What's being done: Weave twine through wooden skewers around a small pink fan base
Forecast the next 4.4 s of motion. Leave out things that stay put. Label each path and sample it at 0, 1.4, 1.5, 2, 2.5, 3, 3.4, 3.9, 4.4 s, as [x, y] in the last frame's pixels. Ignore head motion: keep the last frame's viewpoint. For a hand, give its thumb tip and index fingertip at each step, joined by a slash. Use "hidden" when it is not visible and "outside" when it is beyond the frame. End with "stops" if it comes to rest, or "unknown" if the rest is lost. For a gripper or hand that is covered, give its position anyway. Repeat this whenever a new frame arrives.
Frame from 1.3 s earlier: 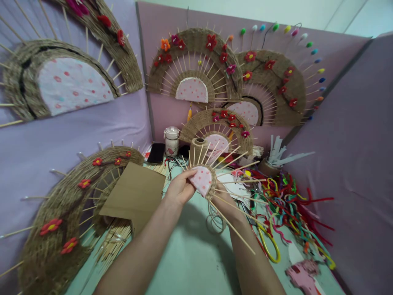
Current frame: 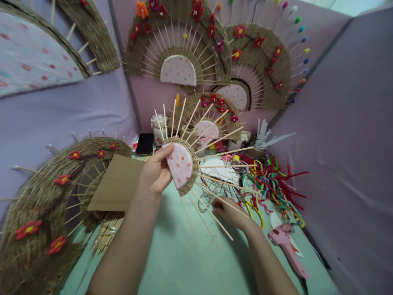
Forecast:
small pink fan base with wooden skewers: [183, 166] [175, 172] [177, 172] [176, 170] [180, 170] [198, 178] [193, 176] [191, 176] [186, 180]
loose jute twine strand: [210, 199] [205, 166] [205, 167] [207, 164] [197, 203] [209, 205] [207, 204] [207, 204] [207, 198]
left hand: [175, 147]/[174, 144] [168, 149]/[167, 143] [170, 150]/[170, 144] [168, 148]/[166, 143] [176, 148]/[173, 145] [202, 161]/[200, 155] [199, 161]/[197, 151] [198, 160]/[194, 145] [195, 167]/[194, 153]
right hand: [219, 211]/[215, 210] [213, 182]/[210, 180] [212, 177]/[208, 173] [219, 163]/[216, 165] [202, 180]/[197, 167] [206, 158]/[198, 155] [206, 163]/[204, 161] [210, 162]/[208, 165] [238, 151]/[237, 158]

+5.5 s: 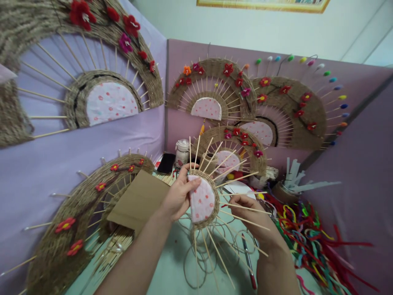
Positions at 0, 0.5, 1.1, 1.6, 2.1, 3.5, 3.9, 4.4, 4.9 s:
small pink fan base with wooden skewers: [203, 199] [203, 199] [201, 205] [198, 196] [204, 196] [204, 193] [204, 193] [199, 189] [194, 187]
loose jute twine strand: [212, 246] [214, 244] [221, 246] [225, 240] [229, 238] [230, 244] [231, 244] [226, 236] [226, 236]
left hand: [203, 179]/[196, 167] [203, 180]/[197, 167] [206, 187]/[203, 173] [199, 176]/[193, 164] [202, 175]/[195, 164] [208, 185]/[206, 182] [209, 185]/[207, 180] [206, 183]/[199, 177] [203, 180]/[195, 174]
right hand: [228, 205]/[233, 210] [233, 201]/[235, 207] [271, 192]/[269, 190] [252, 193]/[250, 191] [218, 211]/[213, 200] [225, 198]/[222, 191] [227, 199]/[221, 195] [240, 198]/[241, 202] [254, 195]/[251, 199]

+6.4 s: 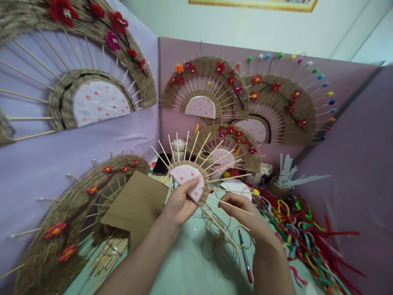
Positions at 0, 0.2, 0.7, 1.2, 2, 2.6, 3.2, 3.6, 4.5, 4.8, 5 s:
small pink fan base with wooden skewers: [190, 181] [190, 181] [189, 180] [186, 177] [189, 178] [187, 177] [180, 175] [181, 175] [189, 173] stops
left hand: [199, 180]/[198, 174] [199, 179]/[198, 174] [201, 181]/[198, 174] [195, 175]/[194, 169] [193, 173]/[197, 171] [194, 174]/[194, 170] [187, 171]/[186, 166] [195, 179]/[190, 165] [200, 178]/[199, 175] [205, 181]/[203, 177] [203, 179]/[200, 175]
right hand: [219, 203]/[222, 210] [221, 203]/[224, 210] [253, 189]/[252, 186] [232, 193]/[231, 195] [213, 211]/[218, 219] [223, 205]/[225, 209] [224, 203]/[228, 211] [202, 216]/[207, 224] [219, 207]/[223, 215] stops

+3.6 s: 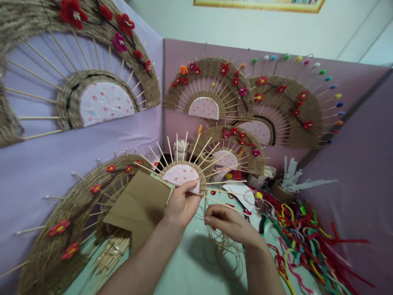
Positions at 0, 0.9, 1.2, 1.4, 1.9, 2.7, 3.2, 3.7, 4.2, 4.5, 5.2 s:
small pink fan base with wooden skewers: [184, 176] [192, 174] [194, 175] [192, 174] [189, 171] [198, 177] [200, 180] [188, 171] [219, 194] [215, 190] [209, 186]
loose jute twine strand: [222, 236] [222, 233] [222, 232] [222, 231] [221, 230] [223, 229] [224, 232] [231, 223] [242, 241] [236, 240] [236, 235]
left hand: [198, 181]/[193, 166] [203, 179]/[202, 176] [208, 182]/[206, 179] [206, 181]/[204, 177] [205, 180]/[199, 173] [209, 185]/[207, 182] [213, 188]/[212, 187] [201, 181]/[199, 177] [229, 207]/[233, 201] [226, 204]/[230, 199] [222, 201]/[224, 196]
right hand: [204, 218]/[209, 226] [222, 209]/[226, 218] [225, 210]/[228, 218] [224, 210]/[228, 218] [244, 195]/[244, 202] [227, 192]/[228, 199] [237, 188]/[236, 192] [256, 196]/[256, 198] [235, 187]/[236, 190] [245, 186]/[245, 189] [251, 186]/[249, 189]

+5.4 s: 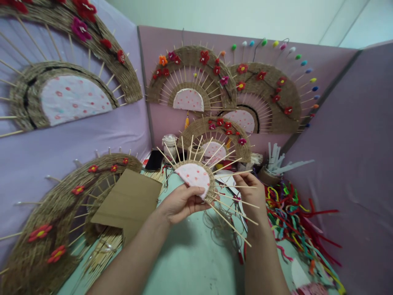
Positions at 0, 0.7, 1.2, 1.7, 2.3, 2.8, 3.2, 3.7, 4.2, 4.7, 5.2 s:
small pink fan base with wooden skewers: [195, 178] [190, 174] [192, 174] [204, 186] [200, 182] [197, 182] [200, 182] [196, 182] [194, 181] [193, 179] [202, 188]
loose jute twine strand: [221, 220] [220, 216] [220, 213] [225, 227] [225, 223] [226, 218] [226, 218] [224, 216] [222, 215] [219, 213] [225, 219]
left hand: [206, 191]/[207, 186] [200, 185]/[203, 180] [202, 187]/[206, 181] [213, 200]/[217, 194] [210, 196]/[215, 191] [206, 196]/[210, 188] [207, 196]/[213, 188] [208, 193]/[208, 188] [206, 191]/[206, 186] [203, 189]/[202, 183] [210, 203]/[214, 195]
right hand: [234, 173]/[234, 177] [235, 179]/[236, 180] [253, 180]/[253, 177] [221, 175]/[222, 177] [230, 172]/[230, 173] [232, 173]/[233, 175] [230, 173]/[230, 176] [228, 174]/[228, 178] [233, 177]/[235, 180] [259, 182]/[259, 180] [222, 176]/[222, 178]

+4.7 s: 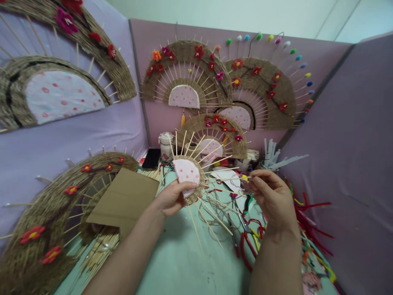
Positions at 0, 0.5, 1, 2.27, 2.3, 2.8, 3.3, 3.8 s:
small pink fan base with wooden skewers: [189, 176] [198, 185] [201, 191] [196, 186] [197, 187] [204, 193] [201, 196] [201, 197]
loose jute twine strand: [216, 209] [222, 214] [223, 222] [222, 210] [222, 210] [224, 222] stops
left hand: [198, 186]/[198, 180] [206, 199]/[210, 191] [210, 196]/[212, 192] [201, 194]/[207, 189] [202, 195]/[208, 190] [208, 186]/[215, 194] [209, 197]/[209, 192] [209, 199]/[211, 193]
right hand: [253, 178]/[254, 175] [218, 172]/[218, 175] [215, 172]/[215, 175] [251, 175]/[252, 175] [250, 175]/[251, 175] [215, 171]/[215, 171] [218, 171]/[218, 172] [222, 170]/[223, 170]

